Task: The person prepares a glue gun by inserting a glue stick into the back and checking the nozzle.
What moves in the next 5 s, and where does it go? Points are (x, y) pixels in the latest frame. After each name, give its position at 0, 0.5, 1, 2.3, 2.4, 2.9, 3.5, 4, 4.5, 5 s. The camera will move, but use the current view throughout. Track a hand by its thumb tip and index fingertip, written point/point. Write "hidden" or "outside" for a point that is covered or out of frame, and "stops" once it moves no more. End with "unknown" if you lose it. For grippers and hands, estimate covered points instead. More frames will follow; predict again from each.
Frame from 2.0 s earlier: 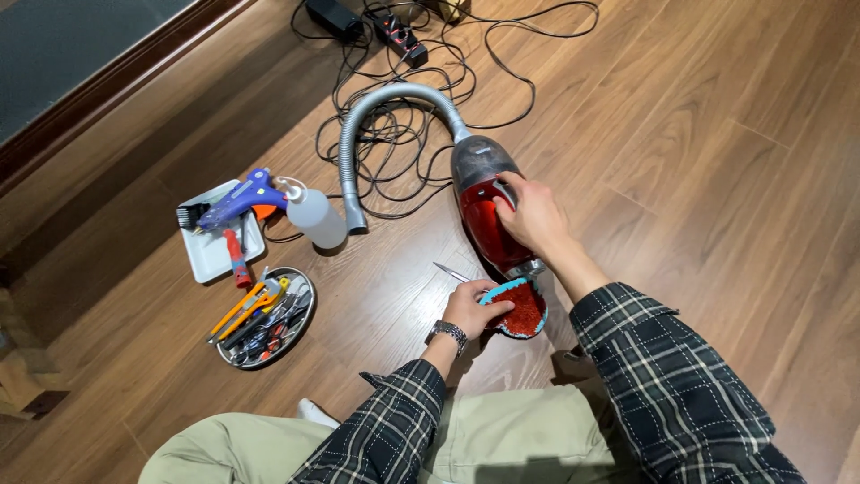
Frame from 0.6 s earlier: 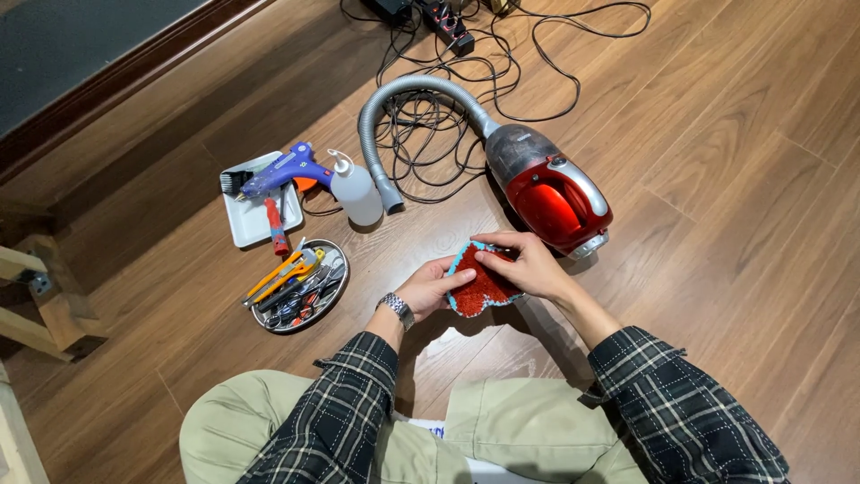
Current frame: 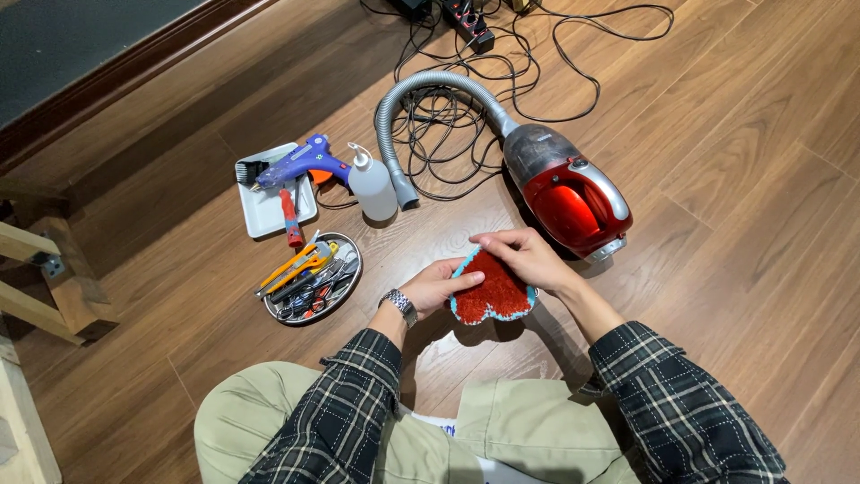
red tufted heart with blue edge: (490, 289) (471, 257) (442, 251) (434, 274) stops
metal scissors: hidden hidden (512, 274) hidden hidden (337, 280) (201, 305) outside outside outside
round metal dish of tools: (312, 278) (312, 278) (312, 278) (315, 282) (314, 282) (320, 280) (172, 316) outside outside outside
left hand: (488, 277)/(494, 267) (479, 261)/(472, 243) (446, 238)/(439, 241) (283, 311)/(285, 306) (288, 308)/(289, 307) (290, 306)/(286, 302) (129, 347)/(126, 327) outside outside outside/(13, 429)
right hand: (480, 240)/(469, 235) (480, 247)/(481, 206) (497, 227)/(498, 225) (321, 278)/(309, 276) (322, 279)/(310, 277) (361, 250)/(366, 243) (224, 270)/(232, 258) outside outside outside

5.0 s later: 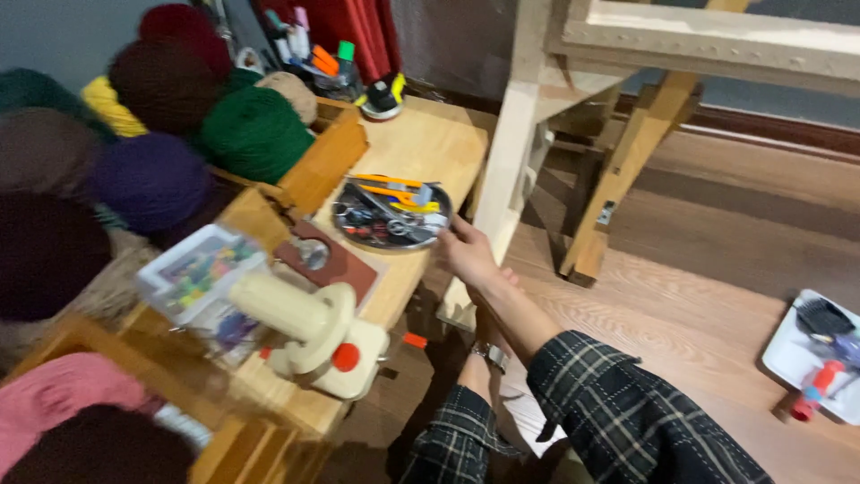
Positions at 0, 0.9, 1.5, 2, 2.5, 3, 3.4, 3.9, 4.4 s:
small thin black brush: hidden hidden (822, 392) (814, 409) (820, 397) (826, 386) stops
left hand: (467, 268)/(474, 269) (794, 362)/(763, 358) (757, 375)/(738, 371) (792, 388)/(770, 384) (818, 399)/(805, 386) (802, 346)/(787, 372) (805, 362)/(787, 371) outside outside
right hand: (441, 224)/(448, 210) (859, 369)/(852, 373) (845, 356)/(825, 371) (817, 385)/(794, 402) outside/(856, 386) (838, 380)/(835, 361) outside outside outside

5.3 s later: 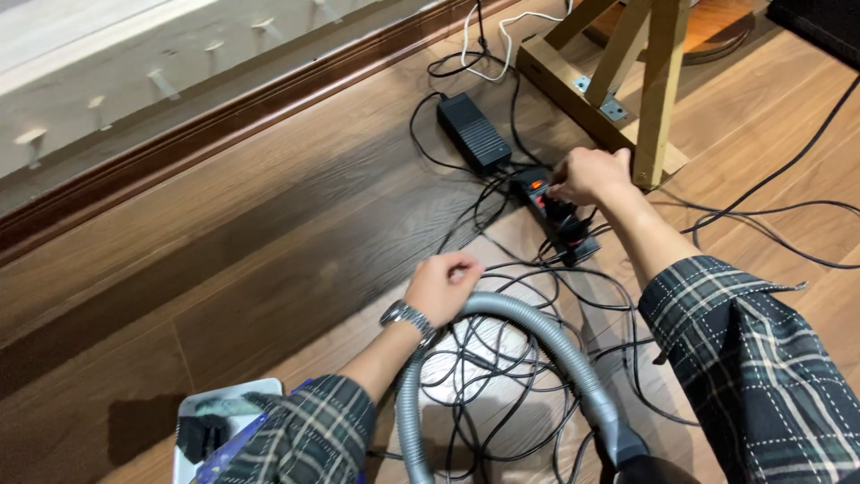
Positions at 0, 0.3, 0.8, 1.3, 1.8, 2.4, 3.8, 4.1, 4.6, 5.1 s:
red handheld vacuum with grey hose: (648, 471) (648, 471) (648, 471) (648, 471) outside outside hidden hidden hidden hidden
blue corded glue gun: (231, 450) (231, 450) (231, 450) (231, 450) (279, 434) (268, 419) (210, 451) (209, 448) (208, 459) (204, 452)
left hand: (481, 269)/(480, 265) (523, 260)/(536, 232) (528, 261)/(530, 241) (357, 341)/(369, 339) (351, 449)/(337, 468) (351, 431)/(314, 426) outside/(70, 465) outside/(78, 467) outside/(67, 477) outside
right hand: (549, 189)/(553, 190) (533, 217)/(540, 204) (515, 192)/(526, 182) (404, 169)/(398, 139) (366, 350)/(364, 318) (523, 439)/(507, 409) (285, 417)/(305, 433) (281, 416)/(301, 431) (279, 425)/(300, 442) (280, 416)/(302, 430)

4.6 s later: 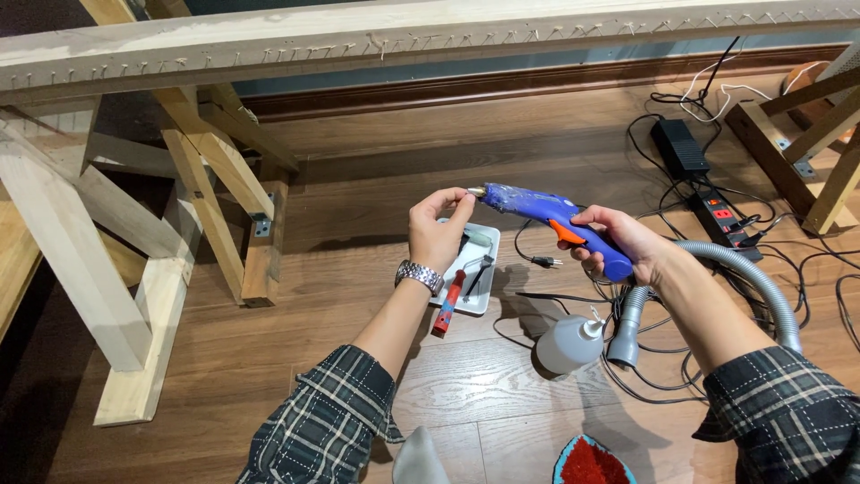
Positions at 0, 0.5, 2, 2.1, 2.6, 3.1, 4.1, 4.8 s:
blue corded glue gun: (547, 210) (545, 206) (523, 209) (518, 210) (474, 247) (468, 276) (493, 324) (536, 294)
left hand: (473, 198)/(469, 192) (469, 203)/(467, 197) (446, 183)/(450, 174) (439, 184)/(444, 178) (395, 207)/(399, 201) (399, 231)/(407, 219) (440, 270)/(441, 266) (426, 284)/(440, 288)
right hand: (572, 219)/(563, 243) (575, 214)/(567, 237) (554, 215)/(545, 245) (548, 216)/(540, 248) (506, 251)/(491, 286) (507, 289)/(481, 324) (528, 343)/(500, 374) (558, 324)/(551, 341)

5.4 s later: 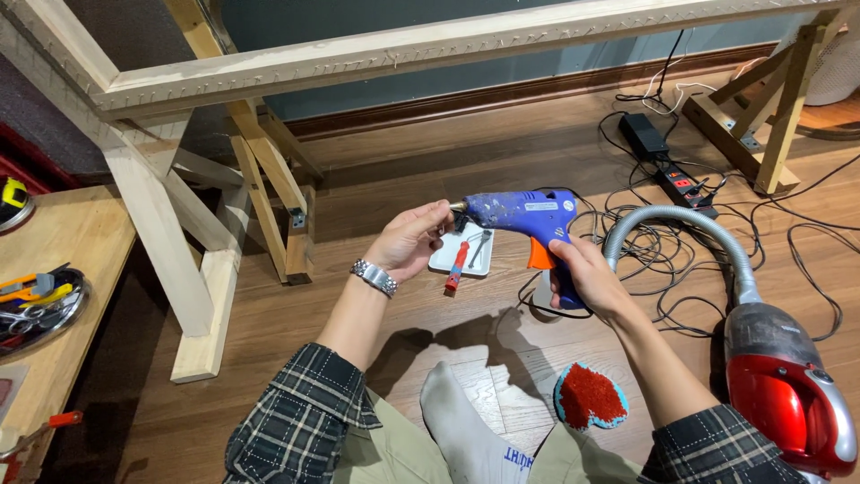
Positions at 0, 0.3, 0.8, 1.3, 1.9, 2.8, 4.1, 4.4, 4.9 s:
blue corded glue gun: (529, 215) (534, 218) (533, 209) (526, 211) (427, 227) (407, 239) (357, 190) (343, 190) (331, 184)
left hand: (445, 209)/(452, 211) (448, 216)/(453, 219) (431, 216)/(429, 219) (458, 279)/(462, 275) (428, 220)/(424, 234) (412, 242)/(404, 233) (362, 183)/(355, 201) (336, 172)/(347, 186) (323, 175)/(321, 195)
right hand: (549, 244)/(545, 261) (555, 248)/(551, 264) (530, 245)/(549, 257) (538, 243)/(538, 256) (449, 276)/(446, 258) (453, 213)/(466, 220) (390, 251)/(385, 254) (424, 251)/(427, 265) (369, 280)/(378, 303)

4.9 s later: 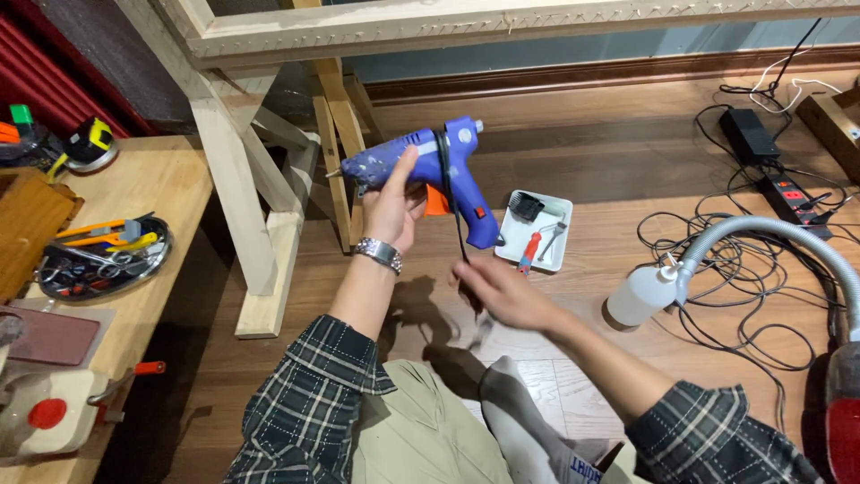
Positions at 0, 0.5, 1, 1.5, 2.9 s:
blue corded glue gun: (423, 159) (446, 231) (434, 187) (434, 187) (553, 196)
left hand: (421, 149)/(407, 169) (464, 238)/(437, 228) (443, 181)/(424, 191) (440, 183)/(433, 193) (500, 259)/(494, 255)
right hand: (455, 267)/(458, 292) (506, 230)/(518, 228) (461, 250)/(464, 243) (468, 247)/(497, 223) (566, 214)/(573, 212)

